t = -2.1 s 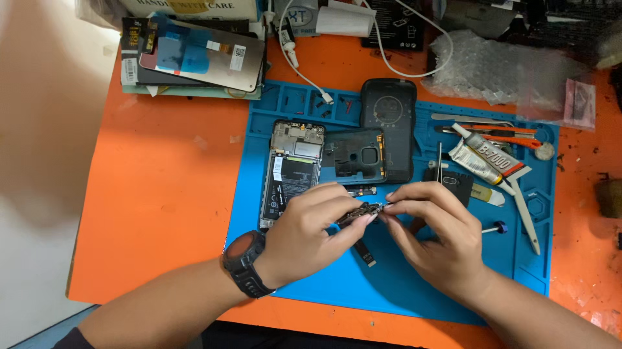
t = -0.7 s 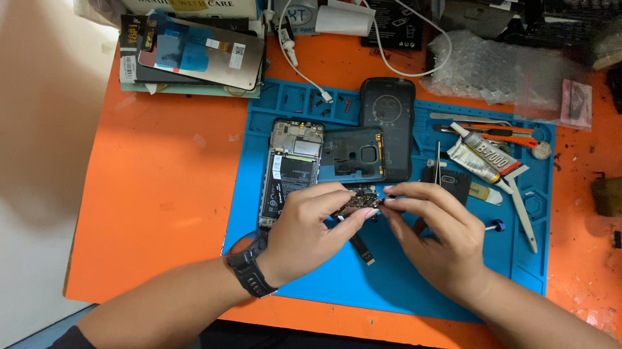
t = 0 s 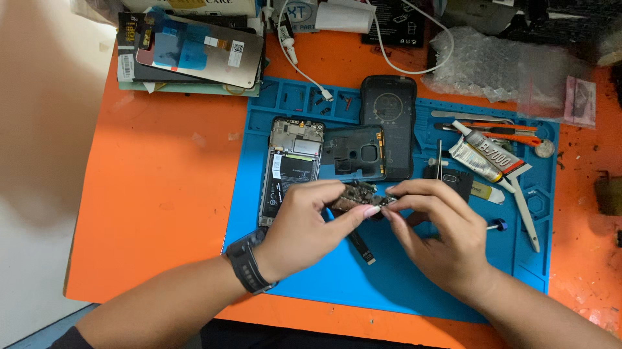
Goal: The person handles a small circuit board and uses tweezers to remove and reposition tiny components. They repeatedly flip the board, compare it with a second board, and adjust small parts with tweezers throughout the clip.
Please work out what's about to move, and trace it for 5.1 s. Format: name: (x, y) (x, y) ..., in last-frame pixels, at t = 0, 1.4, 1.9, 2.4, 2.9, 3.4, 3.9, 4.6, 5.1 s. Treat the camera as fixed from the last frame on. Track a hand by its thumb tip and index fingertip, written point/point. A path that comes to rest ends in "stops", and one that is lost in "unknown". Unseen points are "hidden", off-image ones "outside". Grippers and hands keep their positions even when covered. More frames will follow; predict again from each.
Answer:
small phone circuit board: (362, 198) (366, 207) (363, 205) (357, 203) (336, 170) (344, 174) (360, 187) (366, 191) (367, 194)
tiny black camera module: hidden hidden hidden (384, 209) (384, 196) (386, 193) hidden hidden hidden
left hand: (372, 208)/(359, 215) (370, 215)/(370, 203) (372, 214)/(371, 208) (373, 213)/(372, 206) (346, 179)/(341, 170) (350, 188)/(351, 169) (362, 198)/(351, 204) (365, 203)/(372, 186) (367, 206)/(374, 187)
right hand: (386, 217)/(390, 207) (387, 224)/(385, 203) (385, 213)/(391, 206) (391, 212)/(393, 204) (391, 209)/(387, 198) (397, 202)/(399, 186) (383, 233)/(378, 199) (374, 241)/(369, 194) (386, 232)/(375, 198)

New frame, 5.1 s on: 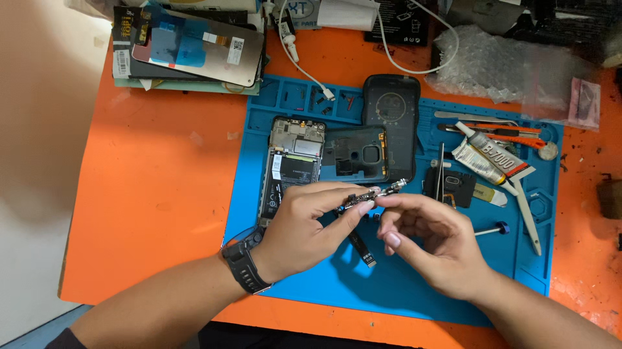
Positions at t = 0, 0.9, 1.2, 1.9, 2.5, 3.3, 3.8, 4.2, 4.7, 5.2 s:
small phone circuit board: (369, 197) (367, 193) (373, 192) (368, 175) (362, 176) (367, 202) (381, 194) (391, 195) (371, 213) (357, 202)
tiny black camera module: hidden hidden hidden (395, 205) (380, 206) hidden hidden hidden hidden hidden
left hand: (370, 210)/(376, 191) (373, 203)/(358, 220) (379, 219)/(389, 197) (362, 191)/(369, 187) (352, 186)/(360, 174) (366, 207)/(371, 193) (373, 222)/(391, 202) (378, 229)/(396, 209) (383, 223)/(392, 203) (375, 207)/(369, 199)
right hand: (388, 236)/(377, 200) (385, 213)/(389, 193) (385, 215)/(391, 195) (399, 219)/(403, 208) (383, 215)/(384, 207) (390, 216)/(399, 176) (389, 237)/(398, 198) (384, 234)/(409, 196) (398, 224)/(417, 210) (391, 225)/(389, 206)

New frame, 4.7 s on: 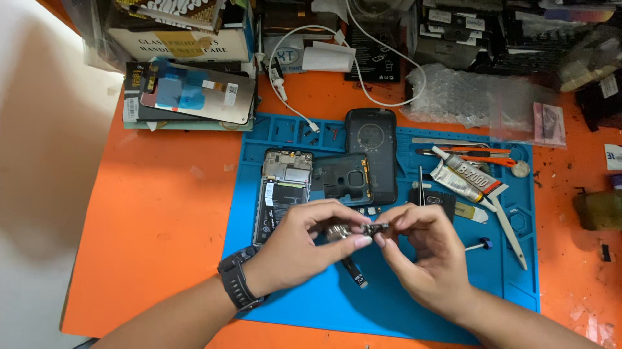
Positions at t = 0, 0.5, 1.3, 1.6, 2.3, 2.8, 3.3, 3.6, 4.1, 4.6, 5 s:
small phone circuit board: (354, 231) (341, 222) (345, 231) (346, 231) (343, 234) (330, 223) (320, 217) (322, 219) (360, 218) (364, 210) (365, 213)
left hand: (365, 239)/(372, 221) (357, 226)/(352, 219) (362, 233)/(363, 226) (363, 234)/(362, 228) (360, 234)/(358, 232) (351, 225)/(349, 218) (339, 215)/(337, 206) (343, 219)/(343, 207) (350, 233)/(346, 213) (349, 227)/(346, 189) (348, 228)/(345, 194)
right hand: (380, 241)/(396, 227) (373, 242)/(370, 224) (370, 238)/(371, 233) (370, 236)/(372, 232) (369, 236)/(375, 222) (377, 228)/(381, 219) (381, 224)/(384, 218) (381, 222)/(385, 215) (380, 239)/(381, 218) (388, 229)/(392, 204) (387, 233)/(396, 208)

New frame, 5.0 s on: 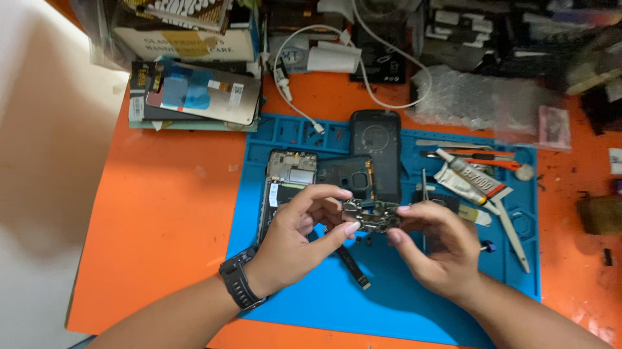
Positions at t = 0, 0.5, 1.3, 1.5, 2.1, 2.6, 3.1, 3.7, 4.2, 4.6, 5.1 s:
small phone circuit board: (370, 215) (371, 218) (367, 221) (367, 223) (358, 206) (364, 220) (356, 242) (360, 230) stops
left hand: (354, 230)/(351, 197) (357, 239)/(353, 193) (353, 249)/(345, 201) (351, 240)/(344, 201) (338, 216)/(332, 189) (352, 246)/(346, 200) (364, 268)/(357, 215) (358, 248)/(353, 198) (361, 254)/(358, 206) stops
right hand: (392, 235)/(402, 210) (386, 243)/(400, 206) (384, 247)/(396, 208) (382, 249)/(397, 212) (376, 246)/(384, 210) (380, 241)/(389, 215) (369, 262)/(366, 236) (386, 236)/(384, 228) stops

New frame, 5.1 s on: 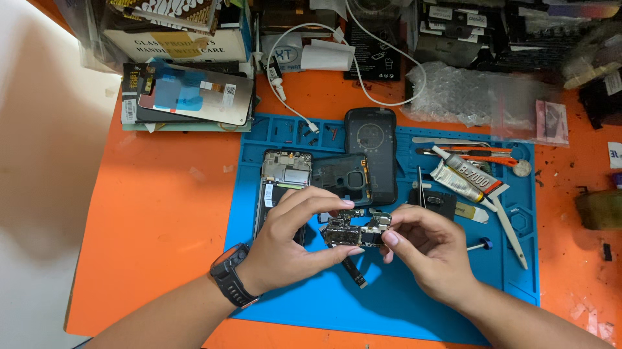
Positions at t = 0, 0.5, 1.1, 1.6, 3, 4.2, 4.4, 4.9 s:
left hand: (355, 253)/(350, 204) (356, 255)/(349, 206) (356, 258)/(350, 207) (356, 258)/(349, 205) (357, 265)/(349, 213) (345, 234)/(344, 207) (345, 234)/(343, 207) (336, 228)/(339, 204)

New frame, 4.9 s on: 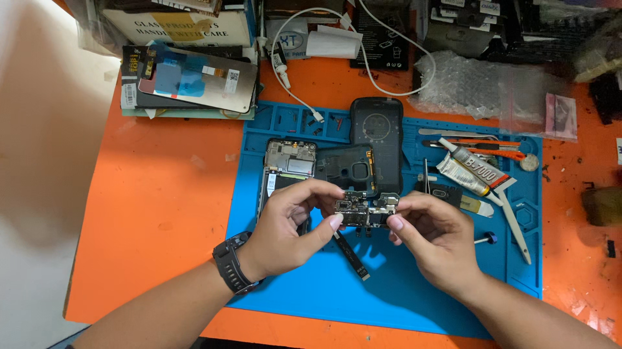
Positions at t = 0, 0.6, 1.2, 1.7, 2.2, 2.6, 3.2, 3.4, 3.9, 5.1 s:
small phone circuit board: (366, 210) (345, 199) (339, 193) (340, 200) (341, 204) (341, 206) (341, 206) (341, 205) (340, 201) (337, 209)
metal tweezers: (427, 179) (427, 179) (413, 195) (444, 234) (426, 241) (426, 244) (426, 244) (426, 243) (421, 248) (439, 269)
left hand: (340, 219)/(344, 195) (339, 209)/(339, 193) (330, 198)/(331, 180) (344, 214)/(333, 184) (346, 217)/(339, 187) (346, 217)/(339, 188) (347, 217)/(339, 189) (346, 217)/(339, 189) (343, 213)/(334, 184) (342, 220)/(335, 177)
right hand: (392, 223)/(392, 208) (399, 225)/(392, 202) (417, 215)/(430, 216) (419, 224)/(432, 215) (398, 237)/(410, 236) (399, 238)/(410, 235) (398, 235)/(411, 237) (399, 236)/(410, 236) (394, 240)/(405, 239) (419, 267)/(418, 253)

